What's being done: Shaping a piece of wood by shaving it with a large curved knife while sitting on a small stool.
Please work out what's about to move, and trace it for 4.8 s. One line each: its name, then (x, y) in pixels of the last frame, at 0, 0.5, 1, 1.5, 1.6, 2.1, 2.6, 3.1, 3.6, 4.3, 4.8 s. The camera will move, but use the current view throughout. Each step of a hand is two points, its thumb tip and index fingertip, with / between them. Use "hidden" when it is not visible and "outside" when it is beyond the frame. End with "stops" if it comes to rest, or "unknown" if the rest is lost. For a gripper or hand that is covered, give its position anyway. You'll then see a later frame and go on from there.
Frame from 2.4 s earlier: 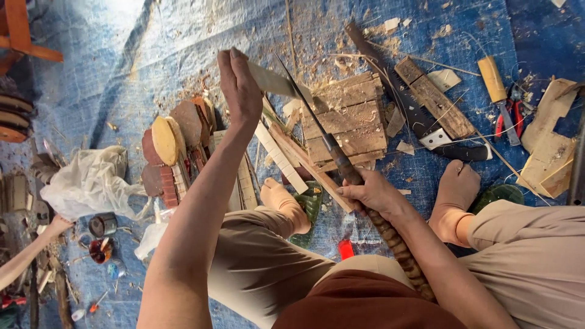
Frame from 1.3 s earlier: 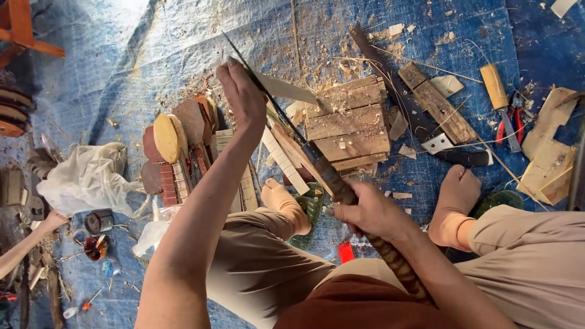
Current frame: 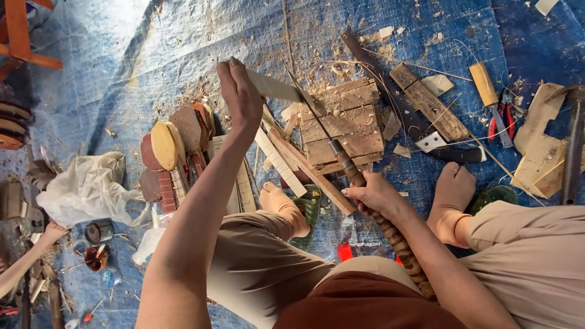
large curved knife with long wooden handle: (351, 171) (333, 165) (328, 171) (327, 168) (325, 170) (327, 165) (352, 171) (348, 170) (354, 170) (337, 169) (340, 168)
pale flat wood strip: (272, 88) (288, 94) (283, 100) (276, 100) (274, 101) (292, 96) (274, 95) (280, 94) (284, 93) (290, 92) (283, 94)
left hand: (233, 62)/(243, 71) (248, 67)/(257, 73) (226, 79)/(238, 81) (225, 82)/(236, 85) (223, 83)/(236, 85) (247, 91)/(251, 93) (232, 68)/(240, 77) (241, 74)/(248, 83) (256, 73)/(263, 78) (249, 69)/(256, 76) (242, 72)/(249, 80)
right hand: (345, 192)/(354, 189) (334, 202)/(340, 196) (326, 208)/(334, 205) (327, 206)/(335, 204) (327, 206)/(334, 204) (331, 203)/(338, 198) (345, 192)/(353, 190) (341, 195)/(349, 193) (345, 193)/(354, 192) (337, 205)/(346, 202) (334, 204)/(342, 201)

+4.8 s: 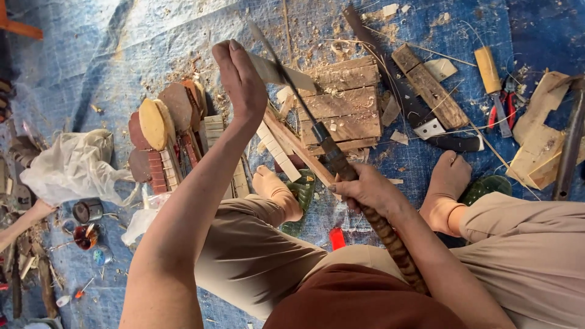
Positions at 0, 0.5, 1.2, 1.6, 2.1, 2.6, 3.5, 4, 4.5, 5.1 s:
large curved knife with long wooden handle: (335, 155) (342, 158) (328, 157) (343, 157) (326, 157) (321, 157) (323, 157) (328, 157) (335, 156) (329, 155)
left hand: (232, 48)/(240, 57) (227, 50)/(236, 59) (232, 46)/(240, 56) (237, 45)/(245, 55) (228, 50)/(240, 52) (228, 51)/(238, 55) (231, 50)/(239, 57) (233, 51)/(241, 55) (231, 48)/(240, 54) (220, 51)/(230, 53)

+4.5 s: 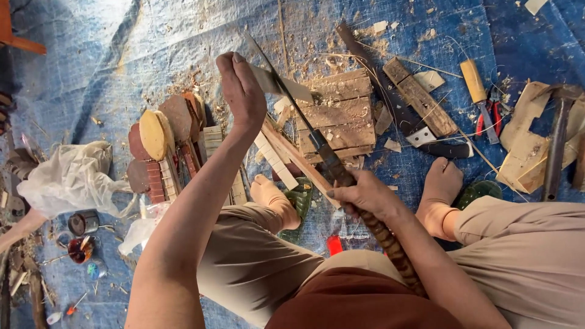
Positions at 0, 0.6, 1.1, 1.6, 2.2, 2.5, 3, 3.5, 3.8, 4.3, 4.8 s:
large curved knife with long wooden handle: (332, 162) (326, 161) (330, 161) (330, 162) (330, 164) (320, 165) (328, 163) (334, 162) (323, 162) (346, 166) (333, 162)
left hand: (234, 59)/(242, 65) (223, 62)/(233, 64) (229, 61)/(237, 68) (228, 64)/(236, 70) (223, 66)/(232, 72) (227, 64)/(236, 68) (226, 61)/(234, 67) (227, 61)/(236, 66) (236, 62)/(243, 66) (235, 58)/(242, 64) (230, 59)/(239, 65)
right hand: (327, 197)/(335, 195) (326, 193)/(335, 194) (328, 193)/(335, 189) (329, 194)/(334, 192) (325, 191)/(334, 189) (321, 203)/(330, 201) (326, 196)/(334, 193) (328, 190)/(339, 188) (324, 202)/(333, 197) (338, 188)/(347, 186) (328, 194)/(337, 193)

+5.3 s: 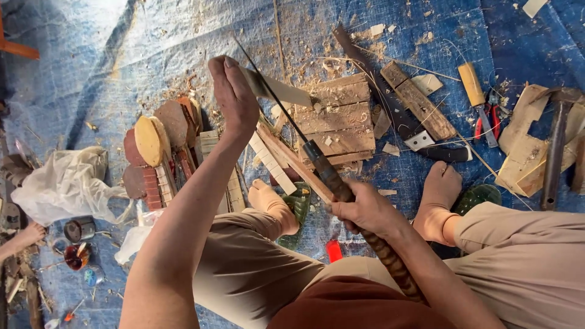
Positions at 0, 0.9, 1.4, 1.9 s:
right hand: (326, 207)/(335, 201) (319, 207)/(329, 205) (323, 208)/(333, 203) (332, 194)/(341, 194)

